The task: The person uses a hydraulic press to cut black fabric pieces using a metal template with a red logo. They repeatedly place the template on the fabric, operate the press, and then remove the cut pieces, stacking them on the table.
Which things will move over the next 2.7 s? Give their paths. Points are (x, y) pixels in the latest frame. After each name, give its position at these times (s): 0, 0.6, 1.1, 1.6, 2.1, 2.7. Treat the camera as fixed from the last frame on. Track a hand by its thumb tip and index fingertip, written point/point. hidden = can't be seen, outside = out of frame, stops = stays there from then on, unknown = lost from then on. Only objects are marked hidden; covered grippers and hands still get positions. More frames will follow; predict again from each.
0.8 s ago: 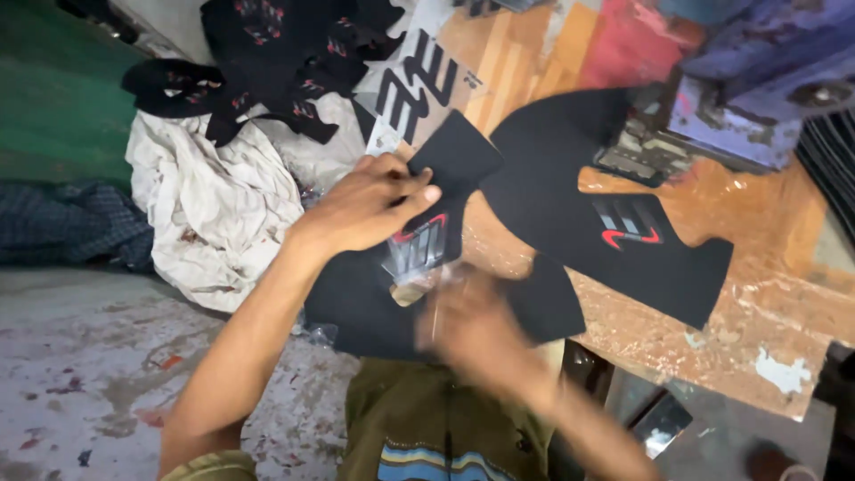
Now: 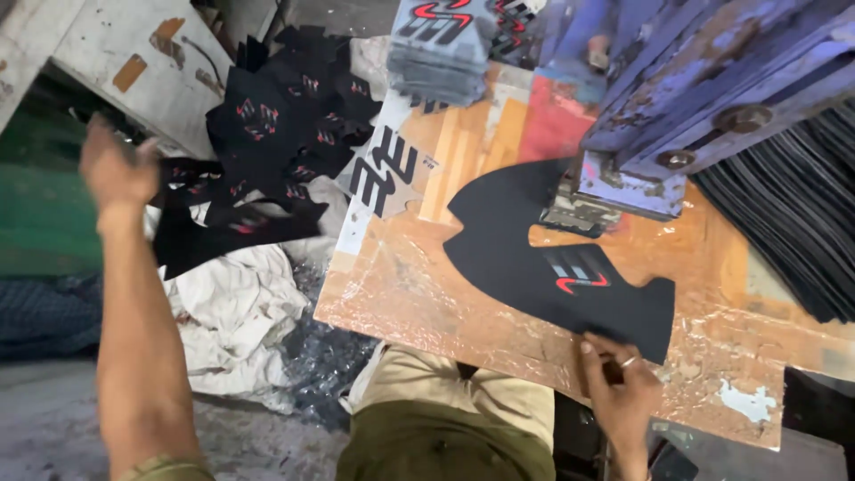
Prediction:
black fabric shoe upper with red logo: (514, 265) (514, 265) (502, 247) (328, 284) (328, 283) (331, 289)
black fabric shoe upper with red logo: hidden hidden outside outside outside (554, 364)
clear logo transfer sheet: (385, 170) (378, 229) (702, 357) (790, 368) stops
left hand: (154, 151)/(104, 131) (362, 255)/(360, 238) (555, 168)/(541, 142) (355, 235)/(331, 217) (442, 281)/(432, 218) (536, 330)/(540, 246)
right hand: (583, 342)/(591, 332) (533, 363)/(549, 327) (715, 359)/(735, 350) outside outside (600, 360)/(620, 323)

